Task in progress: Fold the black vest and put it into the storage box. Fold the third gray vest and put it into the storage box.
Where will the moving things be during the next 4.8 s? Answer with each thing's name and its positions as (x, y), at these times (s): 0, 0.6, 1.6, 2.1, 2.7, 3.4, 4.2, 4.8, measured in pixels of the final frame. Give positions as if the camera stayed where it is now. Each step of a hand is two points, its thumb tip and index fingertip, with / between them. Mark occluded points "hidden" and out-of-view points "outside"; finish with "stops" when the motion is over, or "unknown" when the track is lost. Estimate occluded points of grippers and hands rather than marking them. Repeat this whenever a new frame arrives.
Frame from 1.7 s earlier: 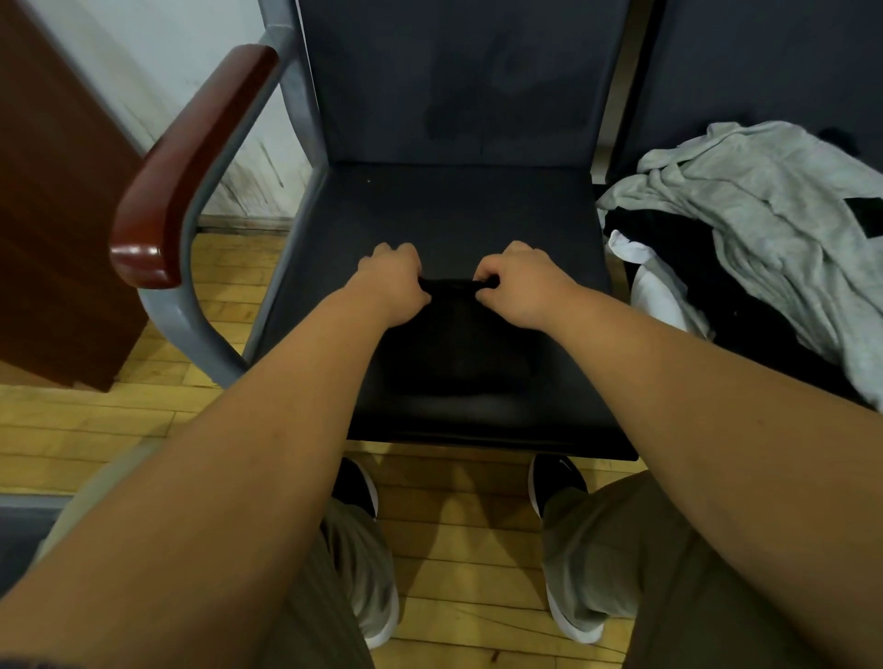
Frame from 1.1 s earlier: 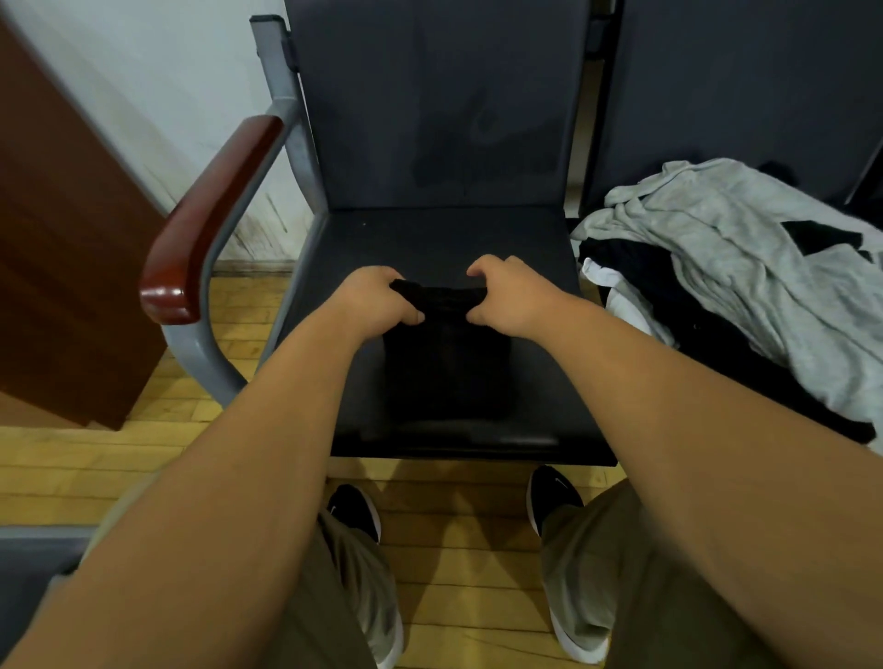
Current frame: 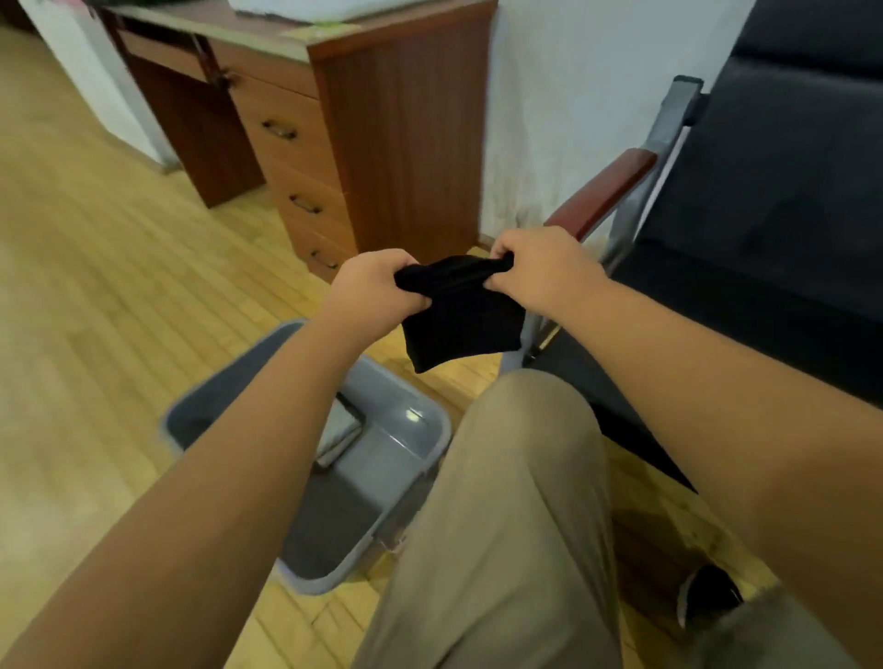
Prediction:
folded black vest: (461, 312) (332, 397) (329, 416) (329, 416) (329, 416) hidden hidden hidden
left hand: (424, 297)/(422, 285) (292, 399)/(287, 395) (279, 423)/(275, 427) (341, 371)/(345, 381) (639, 310)/(640, 327) outside outside outside
right hand: (482, 280)/(492, 268) (362, 351)/(341, 358) (341, 369)/(340, 382) (385, 344)/(374, 357) (700, 296)/(673, 304) outside outside outside

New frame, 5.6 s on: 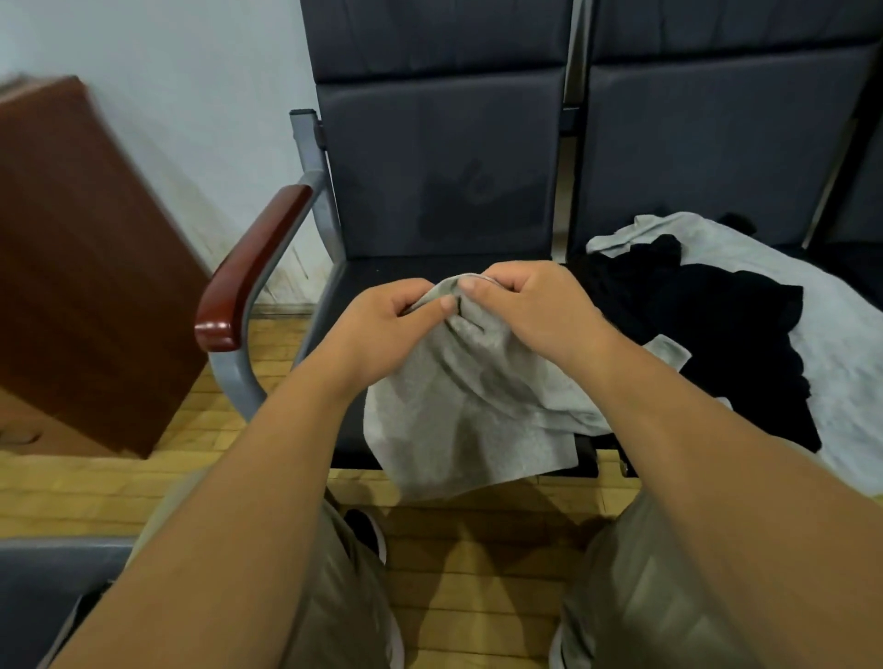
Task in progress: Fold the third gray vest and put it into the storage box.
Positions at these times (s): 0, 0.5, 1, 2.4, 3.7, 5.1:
gray vest: (476, 400) (482, 379) (489, 369) (503, 377) (527, 326) (400, 263)
left hand: (454, 298)/(450, 320) (413, 321)/(411, 340) (369, 290)/(385, 296) (456, 315)/(454, 327) (405, 213)/(409, 217) outside
right hand: (467, 279)/(495, 317) (512, 246)/(547, 285) (578, 247)/(607, 282) (549, 252)/(547, 262) (588, 190)/(583, 210) outside

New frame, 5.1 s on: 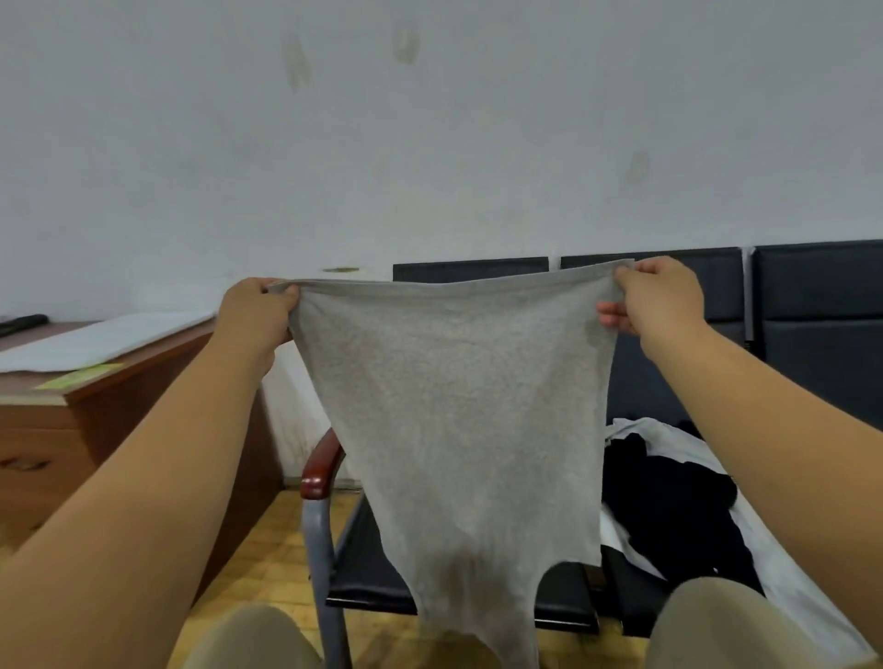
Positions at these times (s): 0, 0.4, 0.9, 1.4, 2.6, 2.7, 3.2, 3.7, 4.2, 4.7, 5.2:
gray vest: (462, 435) (469, 458) (468, 496) (478, 536) (482, 534) (482, 534) (478, 542) (477, 542) stops
left hand: (294, 284)/(296, 286) (326, 309)/(322, 308) (369, 376)/(364, 377) (398, 410)/(395, 413) (407, 510)/(391, 513) (401, 537)/(381, 538) (405, 564)/(391, 559) (397, 563)/(391, 560) (382, 571)/(359, 566) (355, 584)/(342, 582) (422, 654)/(413, 662)
right hand: (623, 272)/(628, 268) (614, 312)/(616, 300) (566, 378)/(569, 375) (555, 422)/(554, 416) (551, 499)/(561, 502) (557, 531)/(572, 529) (563, 582)/(573, 575) (569, 583)/(577, 574) (572, 594)/(586, 594) (568, 603)/(588, 604) (518, 638)/(520, 652)

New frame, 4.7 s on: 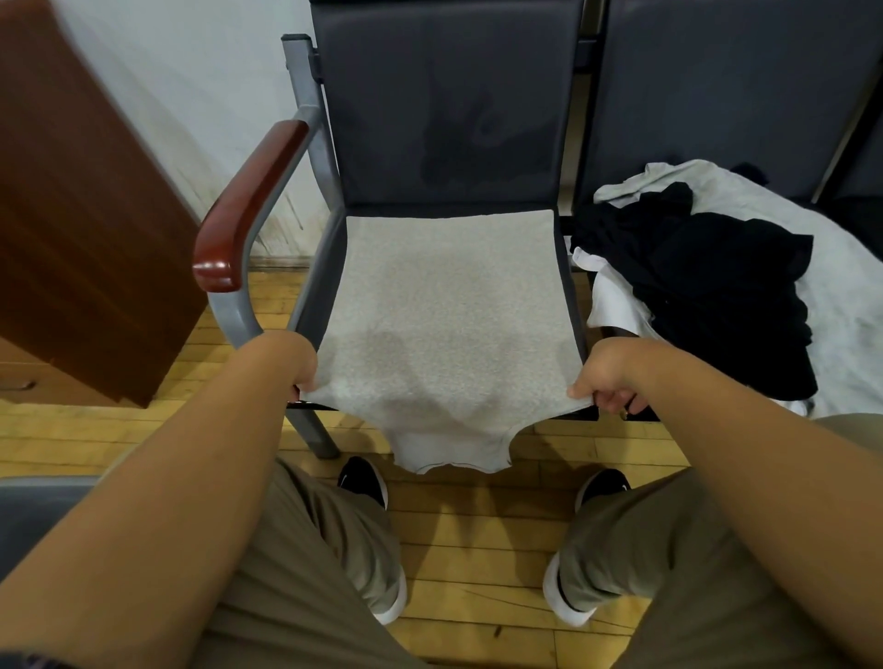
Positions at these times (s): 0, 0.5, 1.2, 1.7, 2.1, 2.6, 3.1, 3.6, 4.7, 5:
gray vest: (451, 338) (449, 337) (451, 341) (452, 360) (453, 330) (451, 293) (451, 280) (451, 280) (450, 281) (449, 307)
left hand: (304, 388)/(289, 385) (393, 455)/(385, 457) (386, 467)/(376, 436) (391, 488)/(389, 476) (388, 381)/(385, 380) (396, 265)/(390, 265) (358, 206)/(377, 225) (364, 306)/(349, 302) (334, 349)/(319, 346) (304, 379)/(294, 373)
right hand: (570, 399)/(591, 395) (508, 438)/(508, 450) (489, 473)/(500, 470) (502, 501)/(519, 492) (512, 392)/(524, 395) (497, 260)/(508, 261) (511, 198)/(506, 216) (535, 279)/(545, 286) (559, 335)/(568, 332) (567, 371)/(580, 359)

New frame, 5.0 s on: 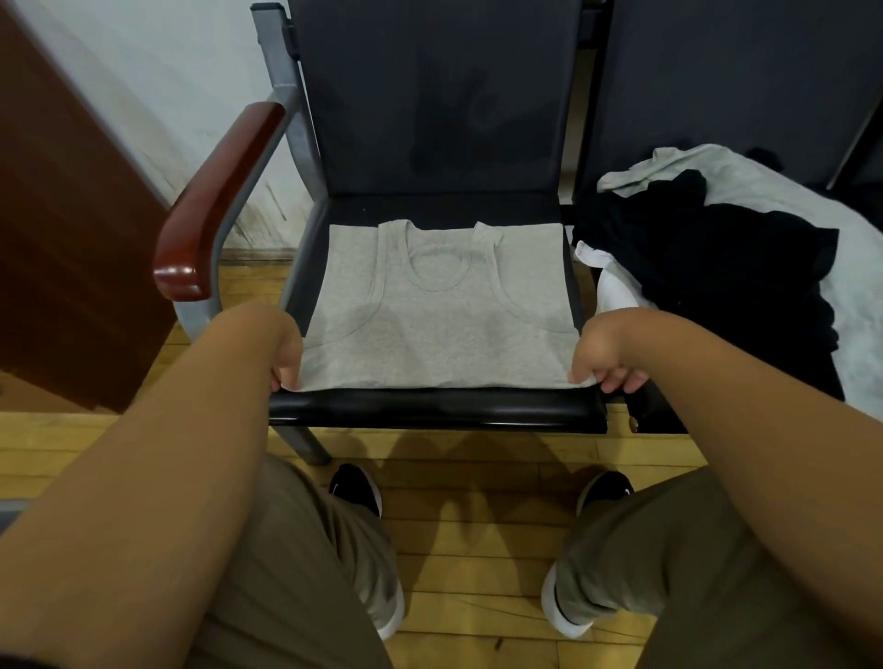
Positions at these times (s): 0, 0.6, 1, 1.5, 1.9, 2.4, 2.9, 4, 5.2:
gray vest: (444, 312) (452, 322) (463, 322) (459, 328) (442, 333) (442, 333) (442, 333) (439, 322) (479, 283)
left hand: (286, 395)/(275, 388) (406, 297)/(391, 299) (448, 270)/(438, 281) (440, 273)/(426, 287) (399, 282)/(385, 293) (308, 334)/(286, 330) (316, 363)/(294, 364) (360, 351)/(357, 341) (524, 341)/(518, 338)
right hand: (573, 381)/(586, 365) (522, 279)/(533, 284) (514, 240)/(517, 249) (502, 223)/(494, 223) (493, 217)/(482, 206) (379, 237)/(377, 247) (330, 275)/(314, 263) (382, 217)/(371, 216) (533, 222)/(531, 226)

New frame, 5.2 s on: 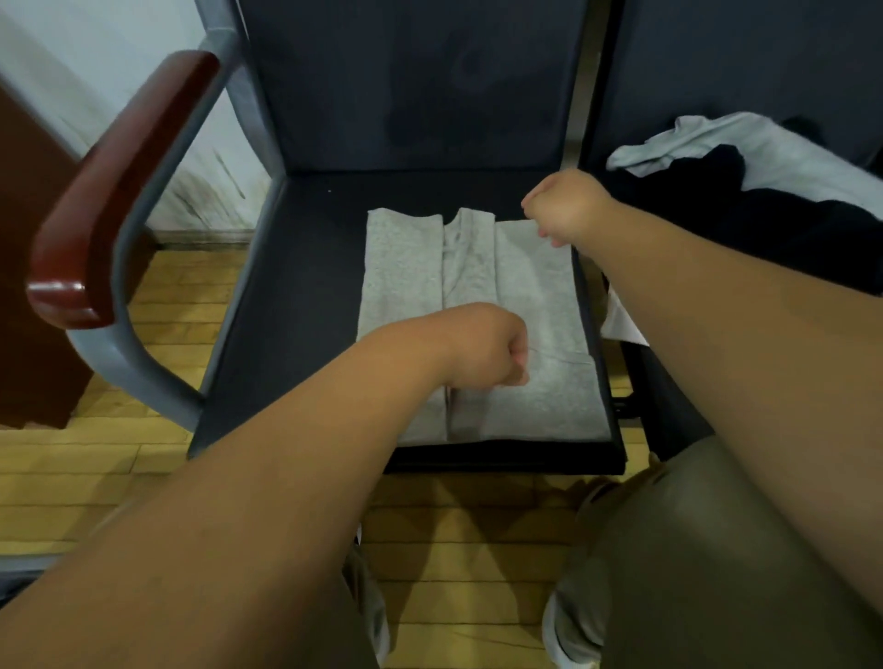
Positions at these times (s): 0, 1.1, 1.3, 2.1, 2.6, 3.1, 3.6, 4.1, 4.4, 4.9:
gray vest: (469, 297) (469, 313) (475, 320) (481, 299) (445, 318) (411, 334) (408, 330) (410, 333) (415, 358) (421, 350)
left hand: (526, 372)/(519, 366) (558, 415)/(576, 403) (572, 429)/(606, 410) (568, 417)/(586, 409) (456, 400)/(453, 409) (357, 428)/(361, 423) (368, 397)/(335, 409) (377, 436)/(358, 421) (376, 463)/(369, 449) (375, 383)/(392, 349)
right hand: (535, 212)/(531, 216) (548, 212)/(544, 204) (557, 209)/(547, 204) (563, 202)/(552, 197) (467, 170)/(468, 162) (395, 197)/(381, 184) (436, 266)/(423, 271) (445, 425)/(471, 421) (471, 449)/(471, 427) (477, 316)/(470, 329)

